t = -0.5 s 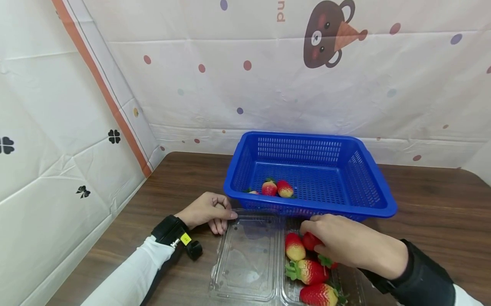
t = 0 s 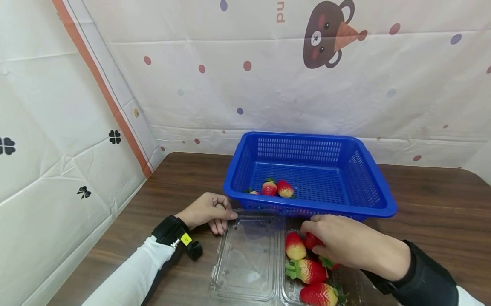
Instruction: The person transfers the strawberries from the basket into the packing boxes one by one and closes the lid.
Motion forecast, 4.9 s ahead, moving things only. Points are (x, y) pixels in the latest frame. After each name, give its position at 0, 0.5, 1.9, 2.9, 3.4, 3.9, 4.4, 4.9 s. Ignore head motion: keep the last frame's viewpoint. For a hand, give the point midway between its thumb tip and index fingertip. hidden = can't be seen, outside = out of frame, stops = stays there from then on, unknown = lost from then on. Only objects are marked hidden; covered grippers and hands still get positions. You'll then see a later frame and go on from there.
right hand: (310, 251) (310, 249) (296, 204) (299, 195) (301, 196) (299, 198) (301, 202) (302, 204)

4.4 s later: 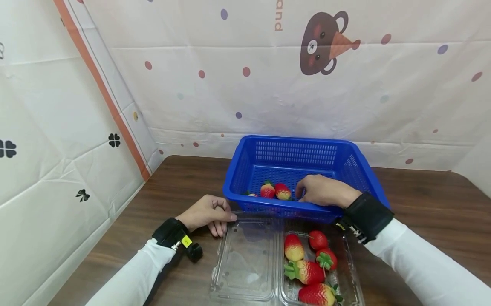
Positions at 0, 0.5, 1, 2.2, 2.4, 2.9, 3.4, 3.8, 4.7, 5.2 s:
round red berry with a thin stem: hidden hidden hidden (296, 196) (296, 196) (302, 193) (315, 192) (324, 200) (312, 233) (309, 241)
right hand: (299, 203) (300, 205) (300, 206) (297, 199) (297, 197) (301, 194) (311, 194) (320, 203) (307, 240) (305, 249)

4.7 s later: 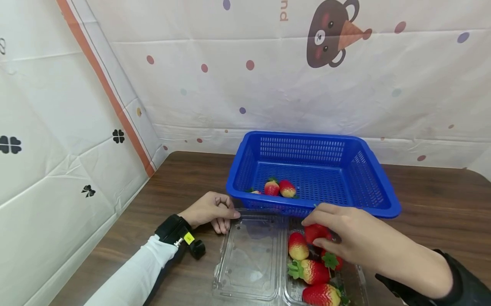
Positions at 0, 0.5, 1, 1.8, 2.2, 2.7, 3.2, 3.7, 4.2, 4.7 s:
round red berry with a thin stem: (317, 234) (313, 241) (312, 242) (309, 247) stops
right hand: (311, 241) (309, 250) (309, 250) (305, 255) (306, 256) (307, 256) (300, 239) (291, 202) (280, 190) (281, 191)

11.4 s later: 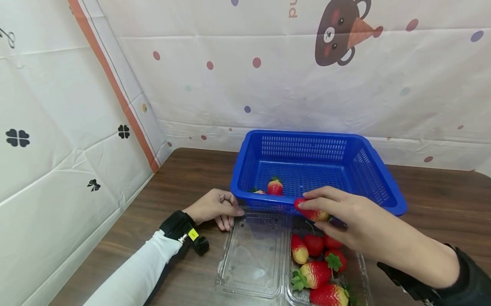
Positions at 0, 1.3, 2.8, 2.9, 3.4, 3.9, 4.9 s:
red and yellow strawberry: (311, 210) (306, 234) stops
right hand: (310, 222) (306, 242) (306, 247) (306, 246) (298, 231) (296, 212) (284, 193)

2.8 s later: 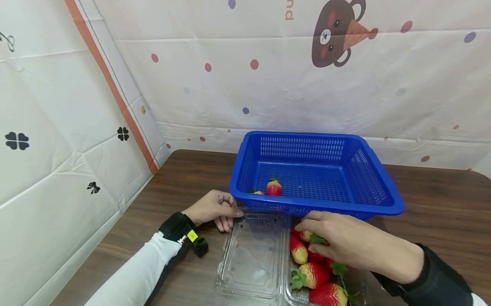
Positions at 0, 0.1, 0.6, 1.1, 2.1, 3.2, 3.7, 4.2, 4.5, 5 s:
red and yellow strawberry: (274, 188) (274, 188) (274, 188) (274, 188) (274, 188) (273, 188) (274, 188) (280, 188) (281, 190) (283, 191)
right hand: (305, 247) (304, 245) (296, 231) (294, 212) (282, 193) (272, 188) (273, 190) (281, 193) (285, 196) (286, 195)

